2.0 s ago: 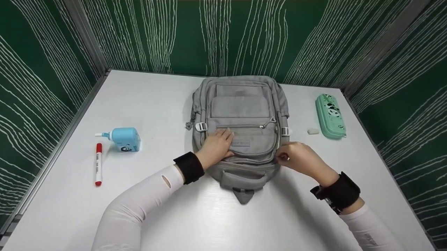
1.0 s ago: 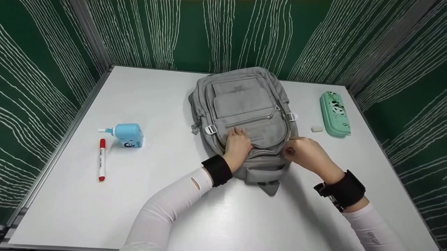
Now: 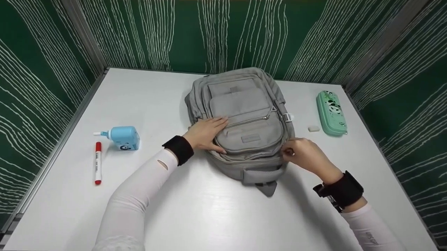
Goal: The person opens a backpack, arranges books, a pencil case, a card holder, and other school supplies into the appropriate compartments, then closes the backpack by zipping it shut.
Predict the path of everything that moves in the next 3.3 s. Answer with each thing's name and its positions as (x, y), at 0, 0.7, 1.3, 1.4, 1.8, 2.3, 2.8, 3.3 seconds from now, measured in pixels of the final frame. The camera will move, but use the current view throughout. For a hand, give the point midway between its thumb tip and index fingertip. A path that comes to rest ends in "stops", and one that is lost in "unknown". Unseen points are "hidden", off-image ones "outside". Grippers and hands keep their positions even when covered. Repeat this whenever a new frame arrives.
left hand: (235, 135) (236, 137) (238, 138) (239, 138) (242, 138) (248, 136) (236, 138) (207, 132)
right hand: (295, 153) (293, 151) (296, 148) (297, 146) (299, 144) (291, 148) stops

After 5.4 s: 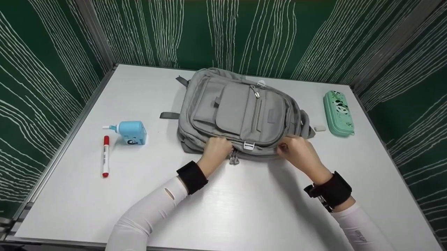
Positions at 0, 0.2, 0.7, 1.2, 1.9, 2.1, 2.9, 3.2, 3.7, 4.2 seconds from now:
right hand: (290, 146) (290, 146) (287, 147) (279, 147) (274, 144) (274, 141) (268, 143) (269, 144) (252, 145) (249, 146)

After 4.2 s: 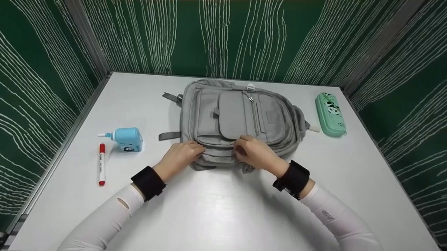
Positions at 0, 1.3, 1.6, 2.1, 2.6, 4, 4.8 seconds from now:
left hand: (211, 151) (196, 135) (193, 125) (196, 118) (243, 147) (225, 141) (218, 141)
right hand: (245, 149) (264, 153) (256, 163) (258, 159) (278, 139) (257, 156) (254, 145)

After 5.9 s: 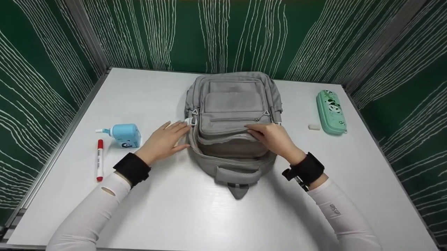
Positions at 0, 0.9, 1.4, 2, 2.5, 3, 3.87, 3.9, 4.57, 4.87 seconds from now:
blue panda pencil sharpener: (126, 135) (126, 135) (133, 135) (180, 136) (206, 132) (222, 125) (226, 119) stops
left hand: (198, 135) (131, 131) (138, 133) (184, 134) (209, 129) (224, 124) (227, 108) stops
right hand: (255, 128) (263, 101) stops

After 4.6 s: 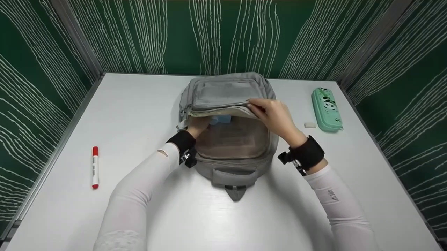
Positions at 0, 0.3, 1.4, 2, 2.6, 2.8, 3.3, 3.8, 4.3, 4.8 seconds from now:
green panda pencil case: (326, 109) (326, 109) (326, 109) (326, 109) (326, 109) (326, 109) (326, 109) (326, 109) (328, 109) (333, 103)
left hand: (220, 110) (222, 108) (210, 116) (226, 123) stops
right hand: (257, 103) (257, 103) (257, 115) (256, 121) (265, 125) (284, 119) (330, 116) (339, 121) (341, 120) (352, 114)

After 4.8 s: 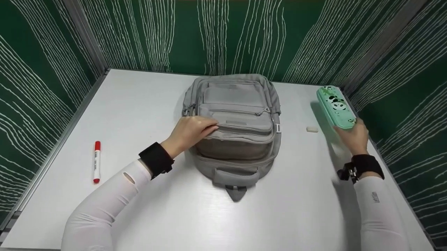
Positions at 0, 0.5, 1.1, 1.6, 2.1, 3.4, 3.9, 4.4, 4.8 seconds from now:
green panda pencil case: (337, 108) (323, 126) (306, 152) (282, 150) (267, 144) hidden hidden hidden hidden
left hand: (227, 125) (227, 123) (227, 122) (228, 121) (228, 121) (227, 120) (226, 128) (226, 139) (225, 140)
right hand: (354, 121) (350, 139) (342, 164) (310, 160) (284, 147) (262, 134) (289, 127) (282, 119) (262, 137)

